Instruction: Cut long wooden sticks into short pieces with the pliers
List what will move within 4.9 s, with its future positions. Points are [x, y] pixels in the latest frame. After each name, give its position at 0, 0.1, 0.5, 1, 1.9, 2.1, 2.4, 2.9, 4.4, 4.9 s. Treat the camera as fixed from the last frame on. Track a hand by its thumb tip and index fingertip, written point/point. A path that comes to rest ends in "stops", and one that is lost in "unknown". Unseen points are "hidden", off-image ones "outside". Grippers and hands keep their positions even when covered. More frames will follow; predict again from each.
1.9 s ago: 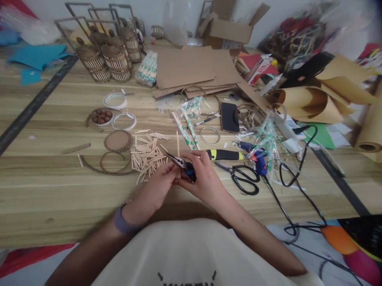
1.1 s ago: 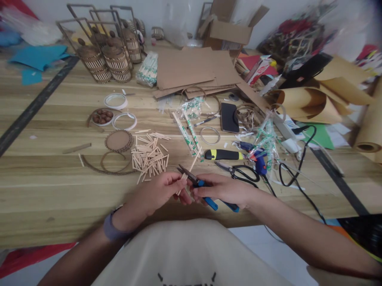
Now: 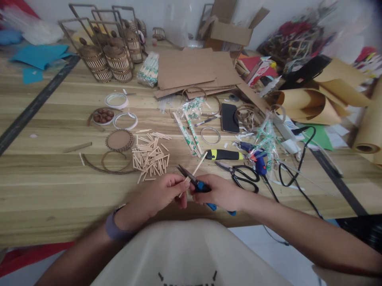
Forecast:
blue-handled pliers: [201, 187] [202, 187] [199, 185] [199, 186] [196, 167] [192, 166] [188, 165] [202, 166] [192, 167] [193, 187]
thin wooden stick: [196, 169] [196, 170] [195, 169] [195, 171] [186, 172] [183, 171] [181, 169] [195, 160] [181, 162] [183, 161]
small bunch of short stick pieces: [185, 184] [186, 183] [184, 183] [185, 183] [180, 176] [178, 174] [176, 172] [172, 168] [178, 167] [179, 165]
left hand: [195, 181]/[188, 198] [196, 182]/[192, 195] [191, 180]/[188, 195] [191, 179]/[187, 195] [179, 177]/[176, 189] [173, 175]/[173, 183] [173, 173]/[171, 179] [179, 165]/[176, 177] [186, 165]/[185, 177] [192, 165]/[193, 175]
right hand: [196, 201]/[196, 195] [196, 199]/[196, 195] [192, 199]/[191, 196] [195, 200]/[192, 193] [191, 171]/[190, 166] [189, 169]/[193, 169] [186, 168]/[190, 166] [192, 171]/[195, 173] [177, 181]/[186, 158] [187, 171]/[184, 183]

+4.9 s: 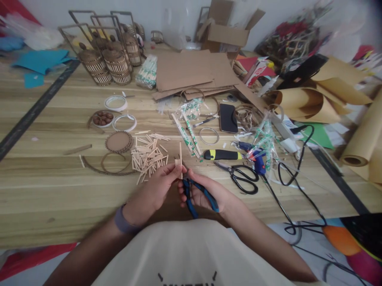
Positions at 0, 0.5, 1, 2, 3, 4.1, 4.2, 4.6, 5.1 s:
blue-handled pliers: [191, 188] [199, 170] [189, 167] [205, 184] [202, 184] [198, 184] [199, 184] [197, 182] [195, 173]
thin wooden stick: [181, 161] [172, 154] [180, 161] [191, 174] [192, 174] [191, 173] [191, 173] [187, 168] [185, 178]
small bunch of short stick pieces: [177, 165] [170, 161] [177, 166] [184, 178] [185, 179] [183, 178] [183, 178] [180, 173] [180, 177]
left hand: [189, 165]/[191, 175] [179, 158]/[178, 170] [187, 165]/[189, 175] [192, 178]/[194, 195] [196, 179]/[190, 198] [192, 177]/[187, 192] [191, 176]/[187, 191] [185, 171]/[182, 185] [176, 178]/[180, 182]
right hand: [185, 171]/[182, 183] [187, 189]/[190, 178] [180, 176]/[186, 161] [200, 192]/[197, 193] [200, 199]/[195, 193] [199, 199]/[193, 192] [199, 199]/[194, 193] [195, 196]/[192, 192] [194, 175]/[193, 175]

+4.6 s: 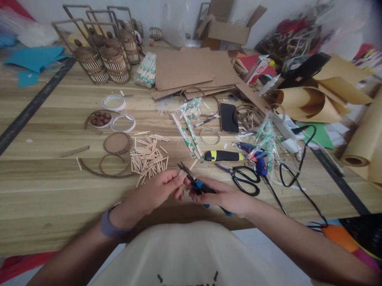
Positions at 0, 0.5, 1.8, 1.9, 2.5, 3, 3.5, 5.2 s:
blue-handled pliers: [199, 185] [196, 176] [192, 170] [194, 165] [194, 167] [192, 135] [205, 132] [224, 178]
thin wooden stick: [189, 171] [186, 180] [184, 178] [184, 175] [164, 163] hidden hidden hidden
small bunch of short stick pieces: [181, 176] [181, 179] [181, 178] [181, 175] [161, 164] hidden hidden hidden
clear chopstick wrapper with green print: hidden hidden hidden hidden hidden hidden [197, 126] [209, 168]
left hand: [187, 174]/[183, 188] [177, 180]/[181, 185] [191, 172]/[190, 181] [191, 171]/[192, 181] [166, 167]/[164, 181] [152, 156]/[153, 147] [175, 162]/[178, 163] unknown
right hand: [197, 200]/[194, 195] [195, 178]/[194, 177] [189, 177]/[189, 176] [187, 174]/[187, 168] [189, 171]/[188, 168] [193, 139]/[197, 138] [189, 129]/[195, 138] [221, 178]/[222, 183]

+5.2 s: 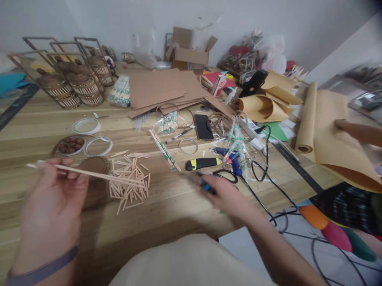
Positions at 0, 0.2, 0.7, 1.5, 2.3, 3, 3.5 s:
blue-handled pliers: [205, 185] [247, 137] [177, 195] [181, 169] [176, 175] [181, 178] [181, 179]
long wooden chopstick: hidden [123, 182] [167, 189] [174, 167] [152, 168] [172, 165] [176, 163]
long wooden chopstick: hidden [124, 184] [169, 192] [166, 168] stops
clear chopstick wrapper with green print: [190, 178] [237, 136] hidden hidden hidden hidden hidden
short wooden stick piece: hidden [90, 163] [145, 164] [154, 187] [156, 188] [168, 194] [170, 192]
right hand: [202, 186]/[203, 191] [239, 143]/[238, 147] [173, 200]/[179, 204] [170, 176]/[175, 178] [163, 185]/[166, 174] [169, 189]/[170, 177] [170, 187]/[170, 176]

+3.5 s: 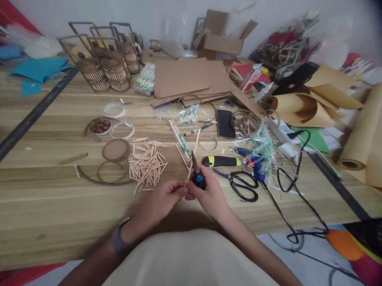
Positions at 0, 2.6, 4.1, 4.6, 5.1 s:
blue-handled pliers: [198, 174] [199, 197] [199, 195] [199, 192] [210, 180]
long wooden chopstick: [194, 156] [194, 179] [196, 176] [191, 164] [182, 152]
short wooden stick piece: [185, 184] [184, 201] [184, 196] [177, 186] [167, 176]
left hand: [190, 188]/[191, 196] [193, 201]/[191, 217] [189, 194]/[189, 206] [180, 185]/[175, 203] [170, 176]/[168, 189]
right hand: [186, 180]/[186, 168] [197, 215]/[191, 218] [197, 210]/[192, 210] [191, 203]/[189, 202] [202, 183]/[202, 183]

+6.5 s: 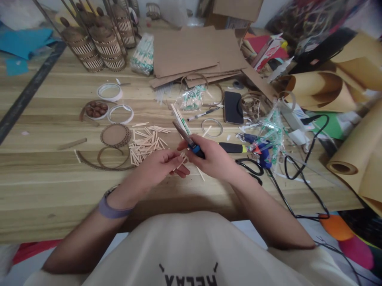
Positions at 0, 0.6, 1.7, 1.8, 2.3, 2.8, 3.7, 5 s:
blue-handled pliers: [193, 146] [188, 150] [187, 157] [196, 155] [187, 179] [207, 169] [196, 171] [196, 171]
long wooden chopstick: [198, 143] [188, 146] [174, 141] [165, 136] [172, 138] [175, 143] [188, 157] [190, 157]
short wooden stick piece: [180, 159] [176, 166] [174, 163] [169, 160] [172, 154] [170, 160] [179, 170] [180, 169]
left hand: [189, 158]/[186, 166] [190, 161]/[186, 170] [185, 155]/[182, 160] [177, 149]/[176, 157] [183, 155]/[183, 162] [177, 159]/[180, 170] [188, 170]/[188, 184] [188, 167]/[182, 184]
right hand: [188, 152]/[181, 149] [179, 155]/[173, 150] [174, 169]/[182, 149] [179, 168]/[189, 151] [184, 174]/[176, 177] [204, 186]/[200, 177] [201, 189]/[192, 185] [197, 188]/[193, 184]

